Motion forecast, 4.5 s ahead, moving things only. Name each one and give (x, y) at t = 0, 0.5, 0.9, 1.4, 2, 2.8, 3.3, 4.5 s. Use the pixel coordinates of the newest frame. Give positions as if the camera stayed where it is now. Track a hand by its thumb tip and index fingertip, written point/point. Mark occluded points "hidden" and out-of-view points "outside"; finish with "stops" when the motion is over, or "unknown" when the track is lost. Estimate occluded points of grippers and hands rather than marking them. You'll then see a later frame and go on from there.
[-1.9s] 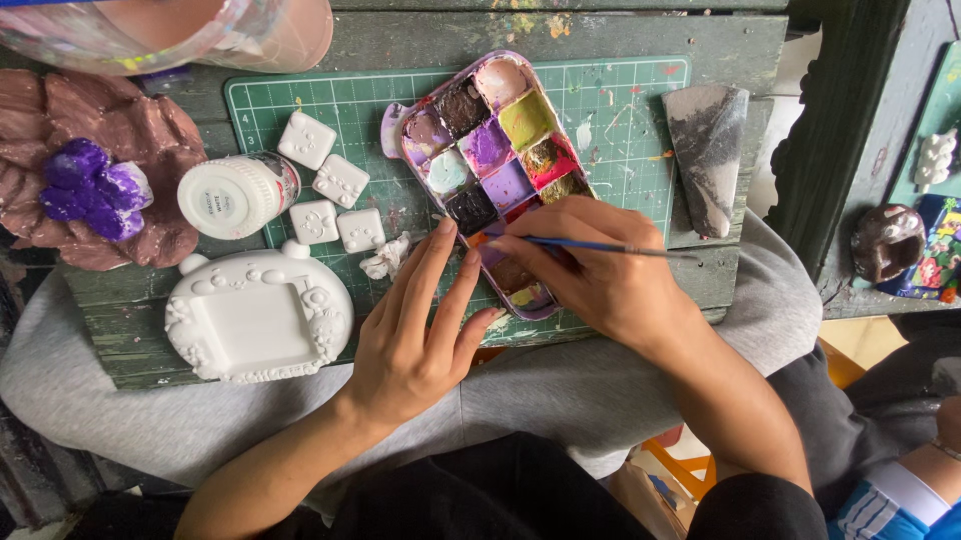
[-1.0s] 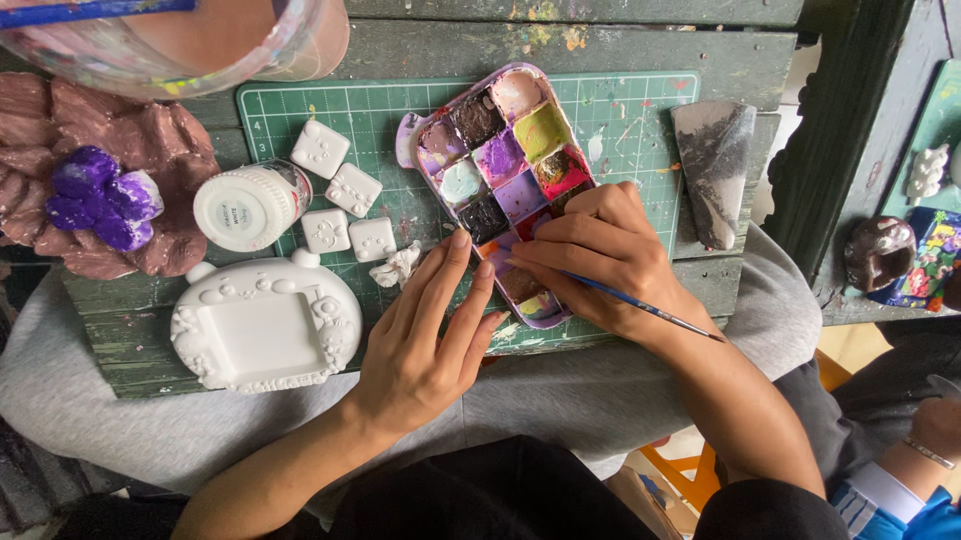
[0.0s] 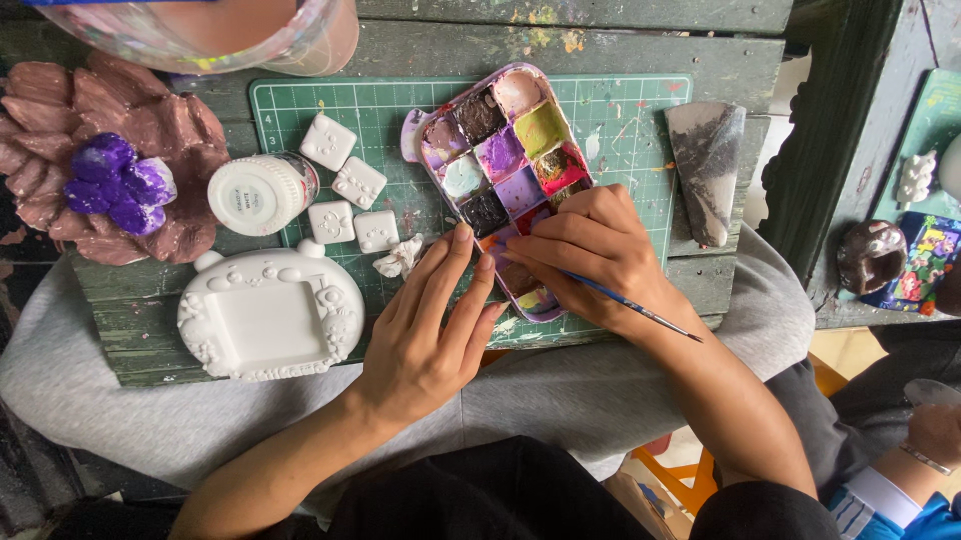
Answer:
blue paintbrush: (604, 291) (719, 292) (741, 208) (658, 110) stops
purple paint palette tray: (510, 191) (532, 201) (549, 208) (550, 210) (550, 211) (553, 206) stops
left hand: (497, 306)/(484, 253) (532, 295)/(518, 249) (486, 286)/(515, 258) (508, 280)/(525, 258) (506, 289)/(509, 263) (510, 288)/(512, 266) (507, 283)/(506, 259) (505, 283)/(504, 259)
right hand: (520, 257)/(511, 240) (569, 243)/(582, 236) (610, 218)/(622, 223) (662, 180)/(680, 193) (573, 264)/(572, 238) (575, 252)/(565, 241) (570, 250)/(568, 238) (572, 245)/(563, 229)

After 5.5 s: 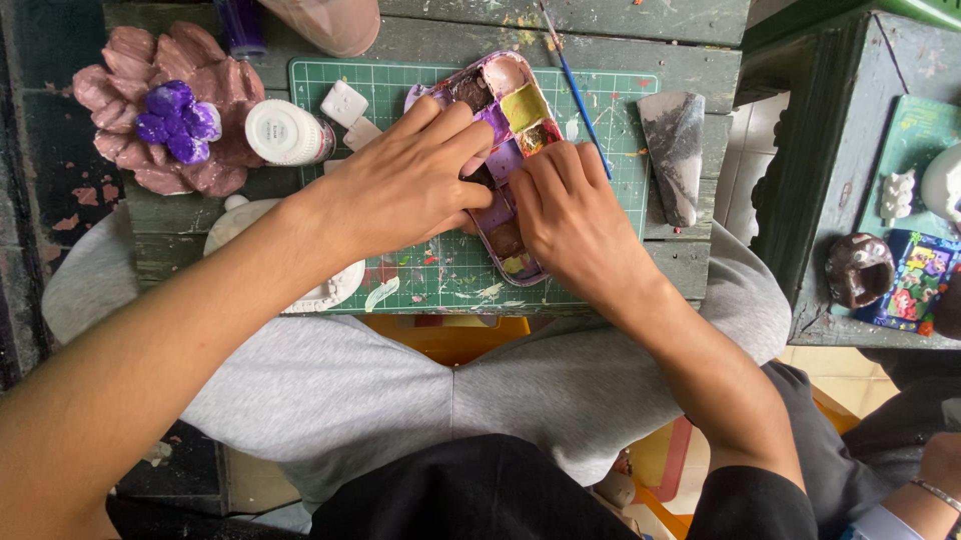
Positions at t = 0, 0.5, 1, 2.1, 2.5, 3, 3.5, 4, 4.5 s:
left hand: (465, 234)/(465, 215) (469, 237)/(474, 213) (467, 234)/(470, 213) (462, 213)/(457, 203) (459, 201)/(466, 193) (456, 205)/(448, 199) (464, 209)/(457, 204) (466, 202)/(461, 202) (462, 201)/(459, 191)

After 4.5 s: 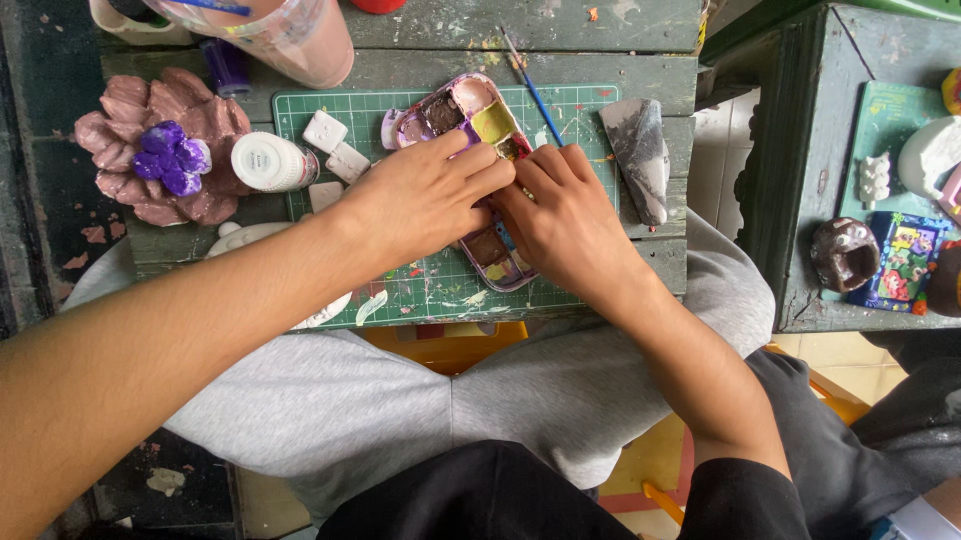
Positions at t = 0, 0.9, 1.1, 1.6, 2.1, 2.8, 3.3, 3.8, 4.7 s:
purple paint palette tray: (482, 180) (483, 180) (484, 181) (483, 179) (481, 187) (473, 192) (471, 198) (468, 197) (464, 192)
left hand: (444, 220)/(441, 211) (454, 213)/(457, 198) (452, 214)/(457, 199) (442, 219)/(440, 213) (447, 231)/(448, 214) (434, 253)/(438, 244) (439, 251)/(439, 227) (438, 260)/(449, 228) (436, 334)/(440, 319)
right hand: (507, 213)/(501, 195) (512, 215)/(506, 197) (511, 213)/(506, 197) (517, 216)/(507, 196) (517, 224)/(509, 209) (509, 232)/(504, 214) (507, 234)/(502, 218) (503, 232)/(498, 216) (503, 221)/(501, 207)

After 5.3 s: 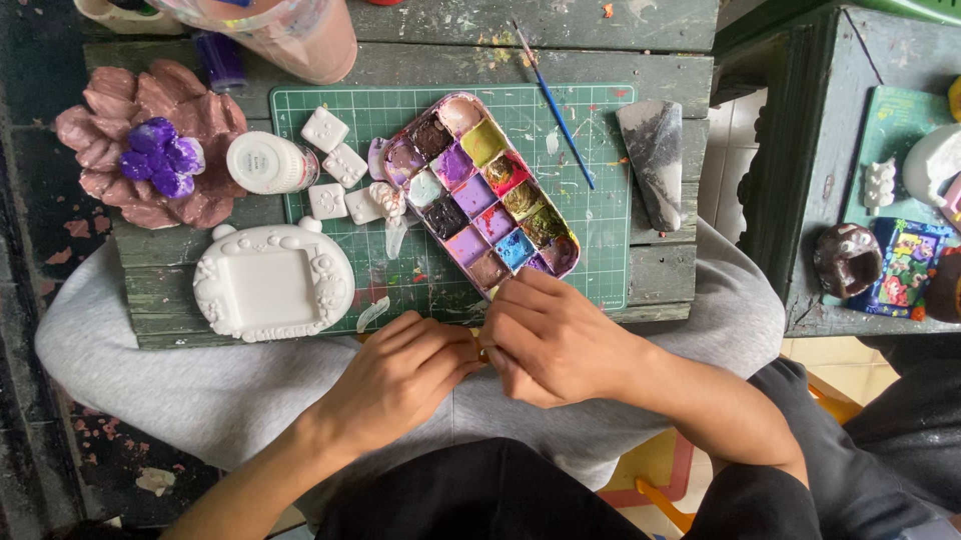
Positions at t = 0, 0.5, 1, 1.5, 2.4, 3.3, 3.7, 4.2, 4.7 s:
purple paint palette tray: (476, 197) (476, 197) (476, 197) (476, 197) (476, 197) (473, 191) (466, 189) (454, 193) (456, 190)
left hand: (462, 372)/(467, 357) (457, 397)/(451, 374) (466, 415)/(449, 393) (449, 368)/(465, 351) (483, 325)/(476, 293) (499, 316)/(459, 271) (492, 317)/(459, 265) stops
right hand: (500, 354)/(503, 343) (467, 387)/(476, 361) (478, 404)/(478, 388) (510, 282)/(502, 265) (546, 273)/(529, 248) (516, 269)/(507, 243) (514, 249)/(502, 226) (505, 238)/(477, 210) (501, 248)/(475, 223)

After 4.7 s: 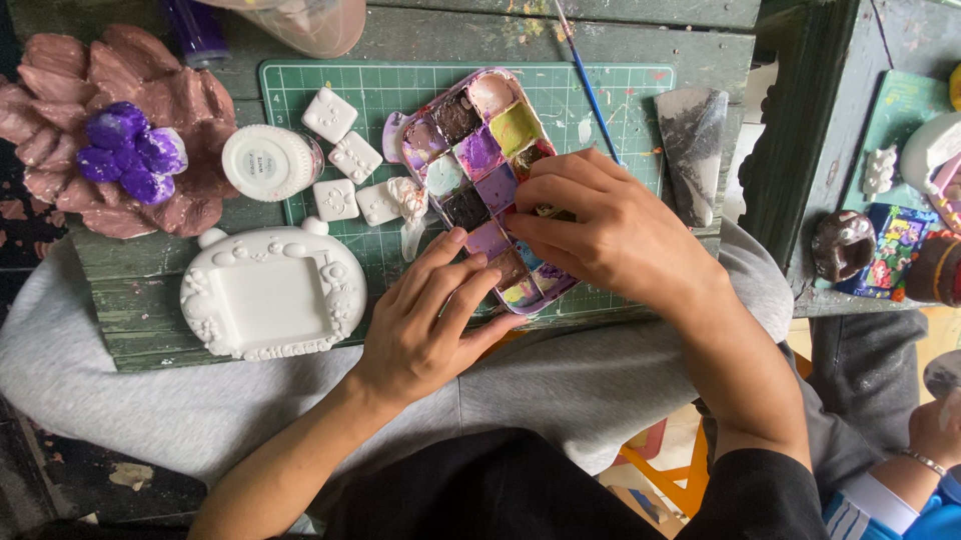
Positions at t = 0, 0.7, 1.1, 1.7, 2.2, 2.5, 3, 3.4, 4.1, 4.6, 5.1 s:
right hand: (540, 249)/(515, 224) (536, 246)/(516, 225) (539, 244)/(514, 218) (548, 241)/(521, 208) (543, 243)/(517, 206) (529, 243)/(515, 212) (503, 231)/(507, 210) (521, 209)/(525, 193) (658, 166)/(658, 166) (704, 151)/(729, 125) (580, 258)/(581, 227)

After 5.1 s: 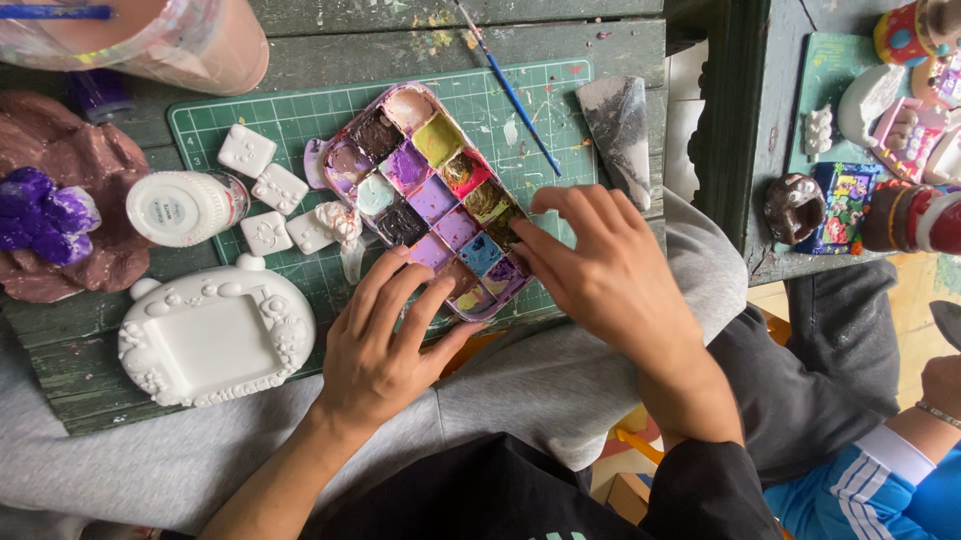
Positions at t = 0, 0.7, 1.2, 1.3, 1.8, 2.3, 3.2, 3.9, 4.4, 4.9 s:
purple paint palette tray: (435, 201) (435, 197) (430, 197) (433, 195) (432, 199) (431, 203) (432, 201) (447, 179) (443, 176) (439, 173)
left hand: (470, 321)/(444, 277) (471, 320)/(443, 273) (471, 318)/(438, 269) (471, 319)/(438, 271) (475, 319)/(439, 274) (471, 327)/(436, 283) (472, 326)/(434, 282) (459, 313)/(433, 258) (469, 313)/(438, 246) (467, 310)/(429, 240)
right hand: (523, 253)/(519, 223) (518, 251)/(513, 230) (507, 250)/(508, 210) (512, 251)/(510, 212) (512, 248)/(514, 219) (509, 248)/(516, 226) (523, 237)/(526, 218) (535, 230)/(536, 216) (509, 232)/(495, 199) (519, 236)/(494, 198)

